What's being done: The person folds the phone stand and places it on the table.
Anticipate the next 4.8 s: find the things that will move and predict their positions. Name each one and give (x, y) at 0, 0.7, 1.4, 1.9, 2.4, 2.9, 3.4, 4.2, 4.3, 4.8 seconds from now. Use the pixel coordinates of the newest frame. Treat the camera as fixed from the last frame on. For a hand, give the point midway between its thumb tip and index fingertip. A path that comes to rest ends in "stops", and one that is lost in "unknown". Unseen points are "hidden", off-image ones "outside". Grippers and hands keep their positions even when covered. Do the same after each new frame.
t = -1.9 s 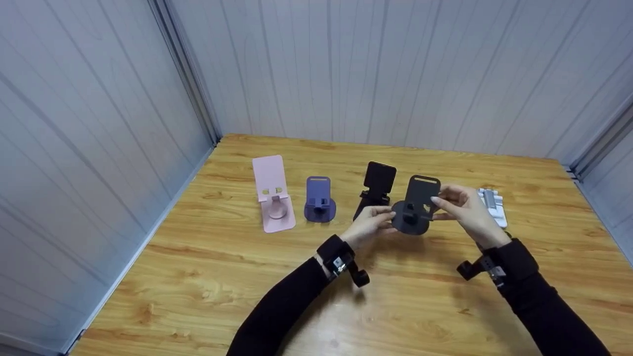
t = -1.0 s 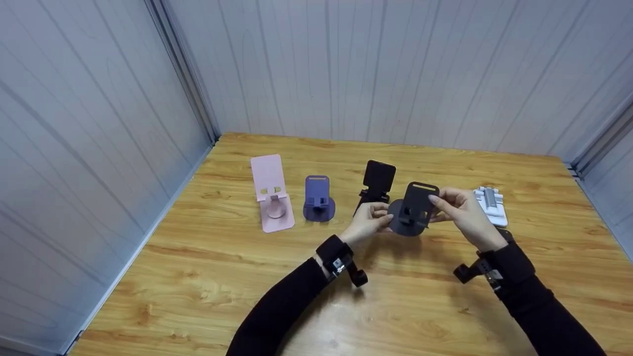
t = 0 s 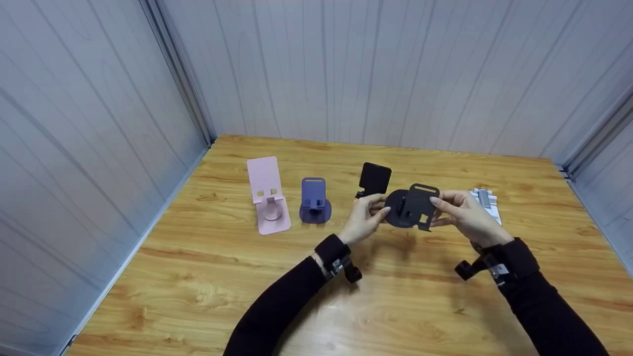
gray round-base phone stand: (412, 208) (415, 211) (412, 214) (413, 207) (412, 212) (412, 214) (413, 216) (414, 221) stops
left hand: (389, 203) (392, 199) (391, 200) (393, 197) (393, 204) (393, 206) (401, 208) (403, 217) stops
right hand: (427, 202) (423, 210) (418, 215) (423, 200) (418, 212) (419, 214) (418, 216) stops

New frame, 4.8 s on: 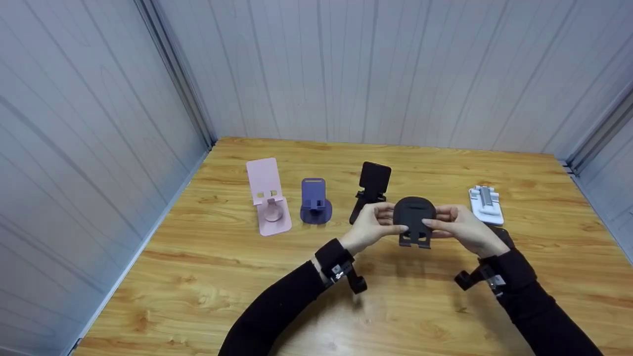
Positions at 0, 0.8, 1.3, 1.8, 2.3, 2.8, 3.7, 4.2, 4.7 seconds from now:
gray round-base phone stand: (414, 221) (437, 200) (450, 189) (450, 189) (450, 192) (446, 195) stops
left hand: (403, 219) (394, 201) (387, 199) (378, 202) unknown
right hand: (417, 219) (441, 195) (453, 184) (450, 183) (455, 186) (454, 193) (451, 189) (448, 179) (426, 174)

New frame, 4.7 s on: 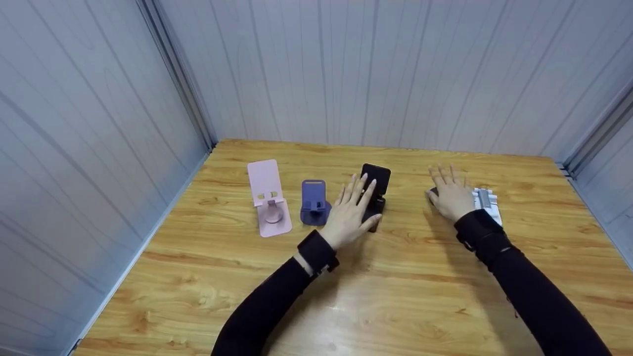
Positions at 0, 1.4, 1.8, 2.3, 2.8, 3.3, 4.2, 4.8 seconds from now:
black rectangular phone stand: (375, 196) (375, 196) (372, 198) (371, 199) (379, 201) (393, 196) stops
left hand: (374, 195) (363, 164) (363, 169) (363, 173) (370, 175) (382, 169) (392, 172) (391, 175)
right hand: (425, 177) (398, 212) (404, 208) (404, 208) (405, 209) (405, 210) (400, 218) (399, 219)

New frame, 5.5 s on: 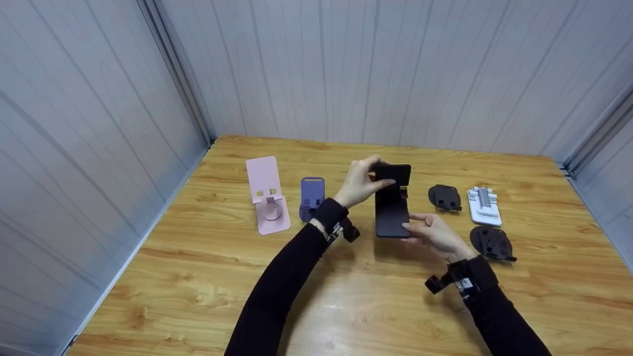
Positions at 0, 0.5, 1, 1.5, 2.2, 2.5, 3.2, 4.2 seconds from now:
black rectangular phone stand: (393, 200) (397, 203) (402, 210) (404, 205) (404, 203) (404, 202) (404, 203) (405, 210)
left hand: (390, 173) (397, 179) (402, 193) (400, 198) (402, 198) (386, 179) (385, 198) (385, 208)
right hand: (401, 218) (400, 219) (406, 216) (413, 206) (415, 202) (414, 203) (413, 209) (411, 215)

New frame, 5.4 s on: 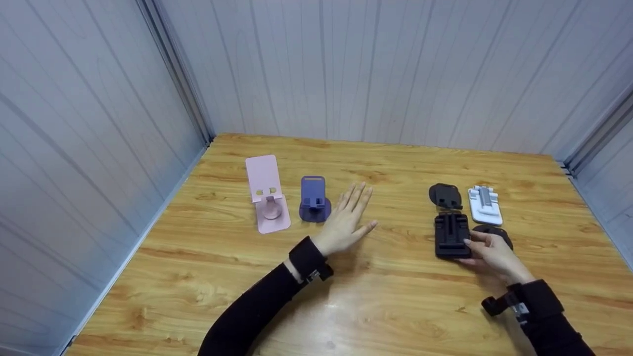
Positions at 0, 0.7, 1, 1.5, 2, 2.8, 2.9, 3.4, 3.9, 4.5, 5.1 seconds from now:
purple round-base phone stand: (315, 199) (315, 199) (315, 199) (315, 199) (315, 199) (315, 199) (315, 199) (316, 199) (316, 201) (337, 202) (374, 207)
left hand: (370, 203) (371, 205) (370, 205) (364, 203) (352, 206) (304, 177) (302, 177) (303, 186) (306, 188) (328, 193) (364, 196)
right hand: (467, 234) (468, 236) (460, 228) (442, 217) (421, 225) (413, 232) (413, 233) (413, 234) (414, 234) (408, 229) (403, 211)

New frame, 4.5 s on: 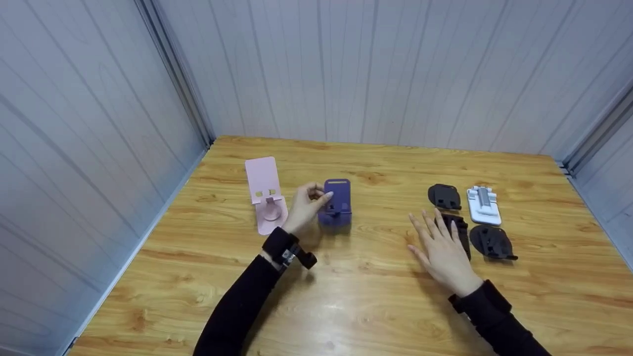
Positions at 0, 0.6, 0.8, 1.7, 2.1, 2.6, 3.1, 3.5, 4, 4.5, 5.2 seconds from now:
purple round-base phone stand: (336, 203) (372, 208) (379, 209) (393, 213) (393, 214) (392, 214) (391, 212) (393, 213) (395, 214) (394, 216) (400, 211)
left hand: (327, 194) (362, 197) (369, 198) (384, 201) (384, 203) (382, 207) (379, 205) (378, 208) (380, 212) (378, 215) (386, 204)
right hand: (407, 229) (402, 211) (402, 207) (397, 215) (398, 216) (396, 215) (398, 214) (403, 210) (407, 207) stops

